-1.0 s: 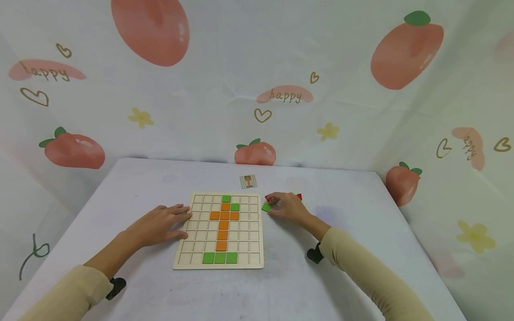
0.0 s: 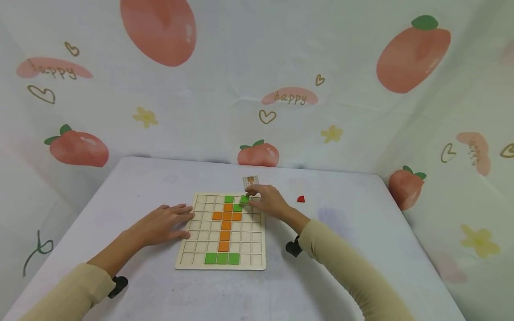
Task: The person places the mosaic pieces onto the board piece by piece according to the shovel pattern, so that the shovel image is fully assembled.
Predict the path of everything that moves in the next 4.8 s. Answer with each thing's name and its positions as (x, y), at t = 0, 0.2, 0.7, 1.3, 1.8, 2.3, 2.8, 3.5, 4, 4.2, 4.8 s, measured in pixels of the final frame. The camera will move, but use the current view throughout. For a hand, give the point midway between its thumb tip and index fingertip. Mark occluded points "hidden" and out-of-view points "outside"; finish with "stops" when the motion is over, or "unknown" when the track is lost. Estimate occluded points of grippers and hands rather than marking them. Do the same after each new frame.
green square tile: (244, 200) (234, 202) (223, 205) (219, 207) stops
right hand: (243, 198) (233, 201) (220, 204) (216, 206) (216, 206) (222, 203) (256, 195) (270, 199) (272, 204) (271, 205) (265, 201)

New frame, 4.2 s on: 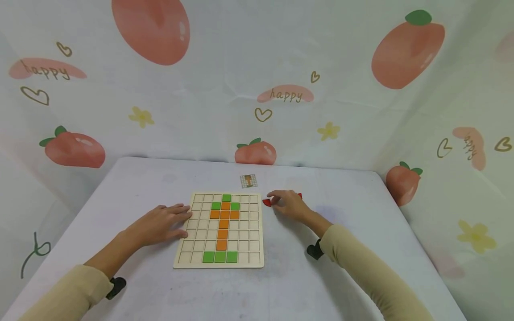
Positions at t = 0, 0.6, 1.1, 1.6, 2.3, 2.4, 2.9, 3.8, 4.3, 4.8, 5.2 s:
red quarter-circle tile: (267, 202) (266, 200) (265, 198) (264, 196) (233, 193) (228, 194) (218, 198) stops
right hand: (268, 203) (262, 199) (259, 198) (257, 196) (227, 193) (222, 193) (213, 195) (213, 195) (218, 194) (259, 191) (289, 191)

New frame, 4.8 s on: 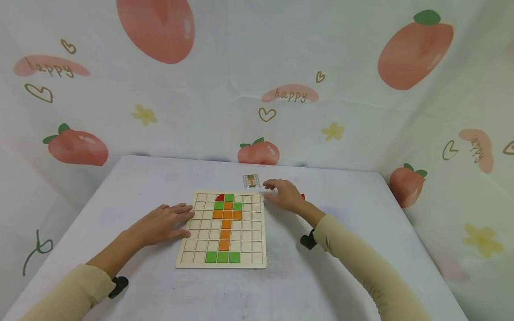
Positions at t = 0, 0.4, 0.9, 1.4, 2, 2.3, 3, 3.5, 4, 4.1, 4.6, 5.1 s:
red quarter-circle tile: (303, 196) (302, 197) (301, 198) (296, 200) (292, 197) (286, 196) (255, 194) (241, 195) stops
right hand: (262, 191) (293, 192) (303, 196) (298, 200) (288, 197) (281, 196) (249, 195) (235, 196) stops

